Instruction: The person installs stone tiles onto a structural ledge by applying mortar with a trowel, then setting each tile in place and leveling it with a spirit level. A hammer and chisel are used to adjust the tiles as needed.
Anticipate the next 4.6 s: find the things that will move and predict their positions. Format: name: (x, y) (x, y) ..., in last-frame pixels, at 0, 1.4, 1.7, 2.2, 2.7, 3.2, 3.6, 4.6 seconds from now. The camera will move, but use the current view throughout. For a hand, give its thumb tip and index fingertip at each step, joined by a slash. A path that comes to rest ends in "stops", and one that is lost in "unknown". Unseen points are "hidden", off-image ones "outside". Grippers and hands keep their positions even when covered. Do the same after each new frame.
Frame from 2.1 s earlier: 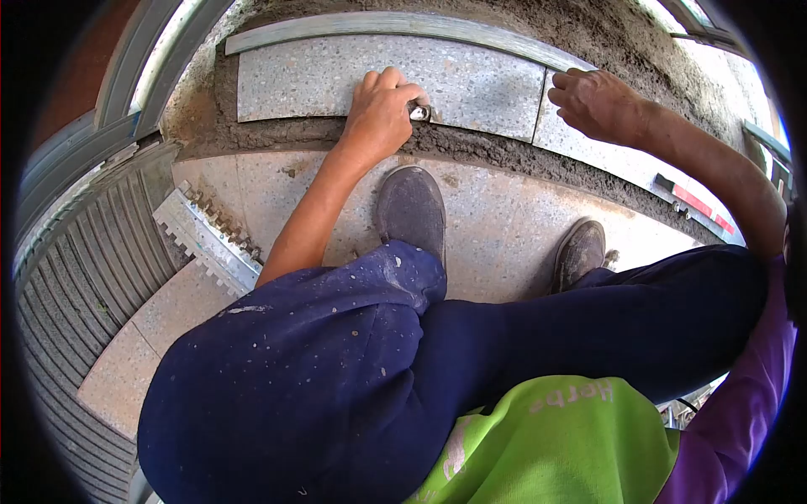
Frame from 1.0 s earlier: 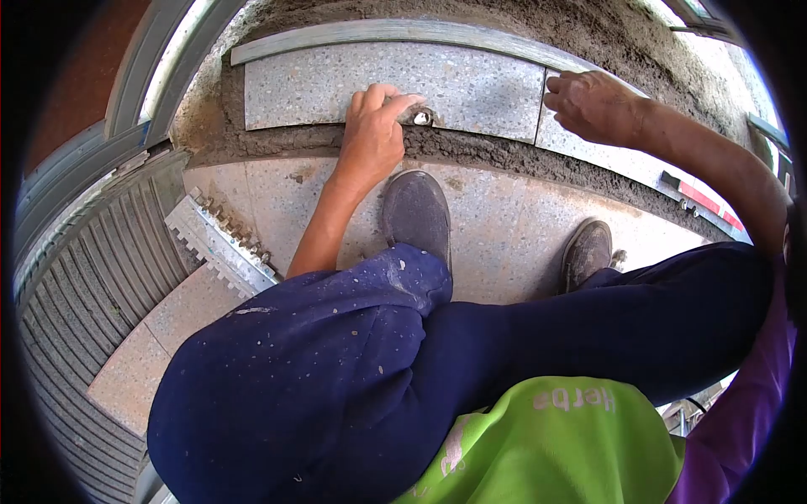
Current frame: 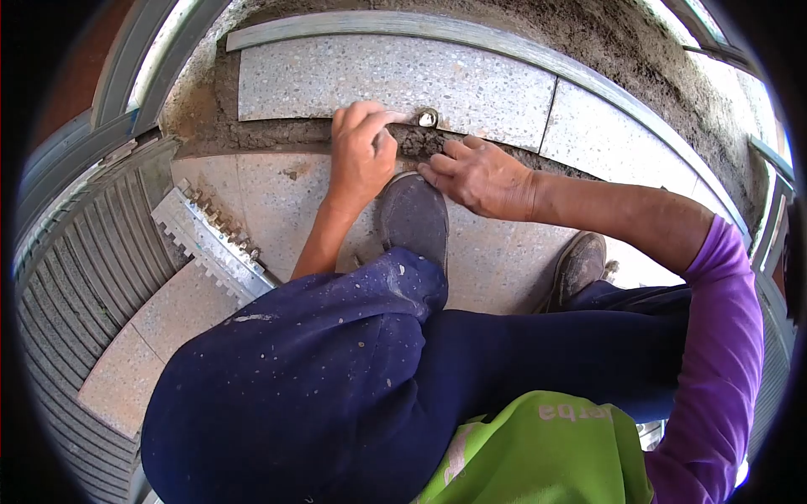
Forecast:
left hand: (386, 130)/(400, 118) (379, 130)/(376, 120) (353, 117)/(344, 120) (593, 494)/(650, 429) (546, 451)/(546, 438) unknown
right hand: (458, 183)/(438, 171) (592, 149)/(604, 162) (647, 193)/(654, 193) (655, 211)/(653, 209) (660, 392)/(656, 375) (699, 454)/(699, 446) (729, 448)/(726, 442) outside

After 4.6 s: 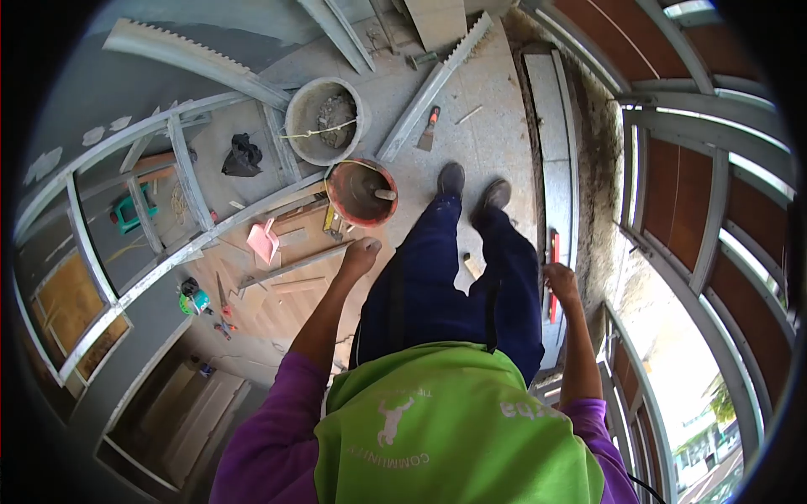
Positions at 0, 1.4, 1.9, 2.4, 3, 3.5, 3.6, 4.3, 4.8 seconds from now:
thin pale wire piece: hidden hidden hidden hidden hidden (413, 54) (418, 58) (461, 107) (504, 145)
left hand: (380, 243)/(376, 244) (415, 147)/(414, 145) (434, 123)/(436, 125) (423, 109)/(425, 112) (423, 108)/(424, 110) (437, 122)/(438, 126) (424, 128)/(425, 130) (451, 88)/(453, 90) (497, 141)/(495, 142)
right hand: (546, 273)/(545, 274) (425, 77)/(427, 77) (401, 36)/(403, 40) (407, 37)/(409, 34) (394, 31)/(397, 30) (416, 63)/(421, 65) (411, 66)/(413, 70) (475, 115)/(469, 119) (519, 147)/(511, 151)

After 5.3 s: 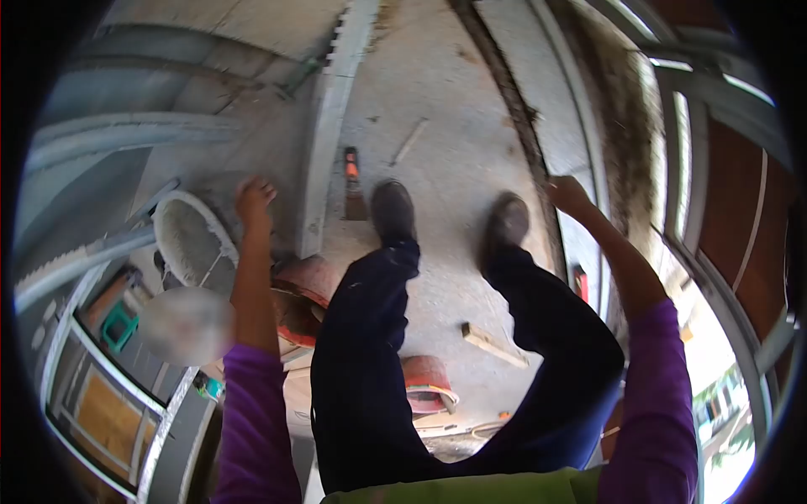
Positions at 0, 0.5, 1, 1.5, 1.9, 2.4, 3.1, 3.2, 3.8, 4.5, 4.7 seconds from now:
thin pale wire piece: (324, 179) (284, 128) (284, 128) (283, 128) (283, 128) (283, 128) hidden hidden hidden hidden hidden
thin rusty nail: hidden hidden hidden hidden hidden (212, 99) (455, 65) (480, 76) (556, 110) hidden hidden
left hand: (253, 179)/(255, 176) (273, 133)/(260, 135) (272, 132)/(253, 134) (269, 130)/(254, 134) (268, 130)/(254, 134) (279, 136)/(259, 137) (435, 78)/(437, 72) (461, 81)/(459, 76) (542, 115)/(542, 107) (460, 87)/(473, 67) (457, 89)/(473, 67)
right hand: (546, 188)/(551, 189) (309, 129)/(320, 123) (232, 113)/(234, 113) (219, 84)/(220, 77) (223, 76)/(226, 67) (223, 111)/(226, 105) (481, 62)/(487, 66) (504, 67)/(505, 74) (571, 115)/(562, 118) (546, 122)/(548, 121) (545, 122)/(547, 122)

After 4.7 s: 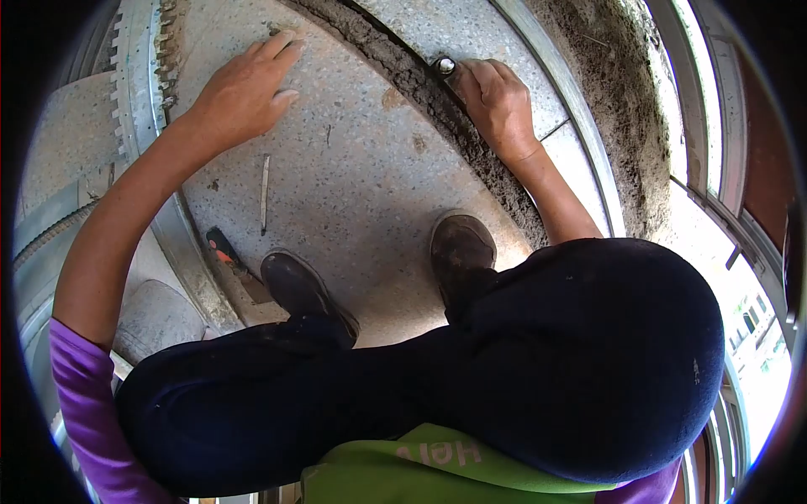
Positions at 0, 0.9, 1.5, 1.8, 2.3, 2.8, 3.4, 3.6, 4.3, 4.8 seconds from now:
thin rusty nail: hidden hidden (448, 74) (448, 73) (449, 72) (450, 71) (452, 67) (453, 66) (455, 62) (434, 51)
right hand: (463, 71)/(468, 71) (455, 82)/(460, 77) (461, 76)/(461, 71) (450, 81)/(453, 79) (465, 70)/(468, 65) (461, 70)/(471, 73) (458, 78)/(461, 77) (463, 71)/(471, 76) (470, 59)/(473, 64) (448, 40)/(453, 50)

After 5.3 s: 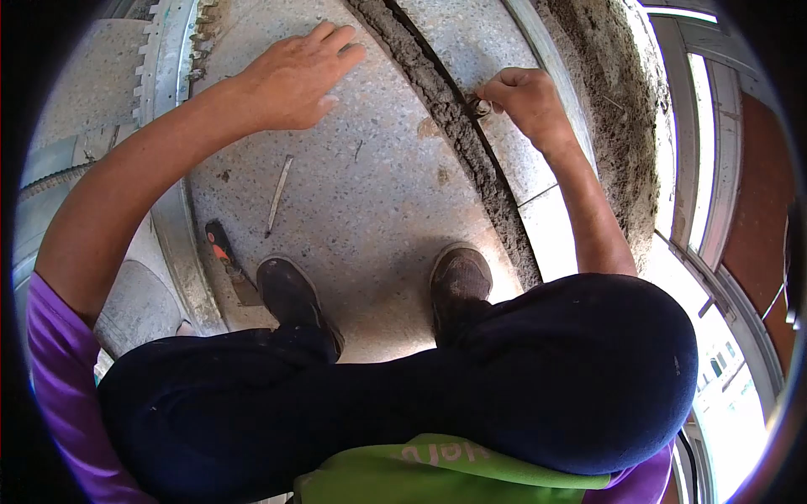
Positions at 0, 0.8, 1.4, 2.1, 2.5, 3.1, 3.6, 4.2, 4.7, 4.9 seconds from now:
left hand: (318, 91)/(350, 49) (431, 61)/(412, 48) (437, 53)/(411, 45) stops
right hand: (490, 87)/(495, 99) (498, 110)/(500, 101) (497, 120)/(503, 124) (503, 114)/(507, 113) (496, 101)/(501, 106) (498, 96)/(507, 107) (497, 93)/(506, 104) (498, 97)/(502, 99) (494, 108)/(503, 111) (497, 109)/(505, 113)

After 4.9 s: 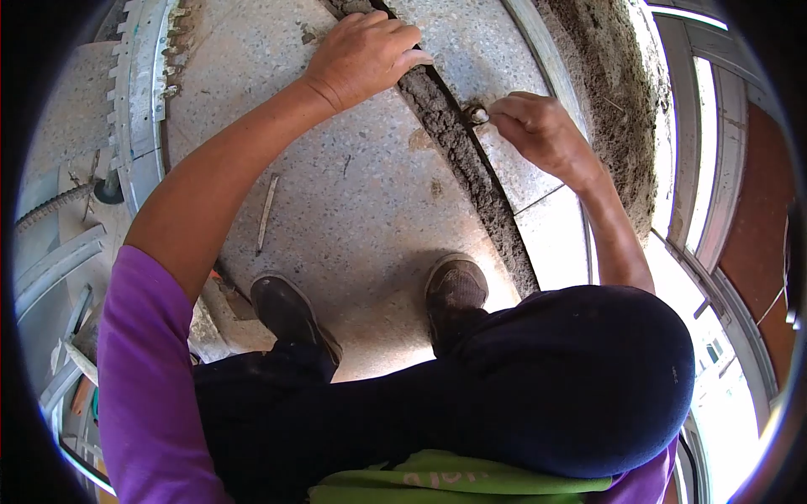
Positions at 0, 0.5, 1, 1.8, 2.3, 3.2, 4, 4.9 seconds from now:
right hand: (494, 118)/(503, 123) (495, 118)/(502, 125) (495, 119)/(502, 123) (496, 124)/(500, 132) (506, 109)/(505, 115) (489, 99)/(489, 109) (485, 101)/(495, 113) (498, 109)/(505, 114)

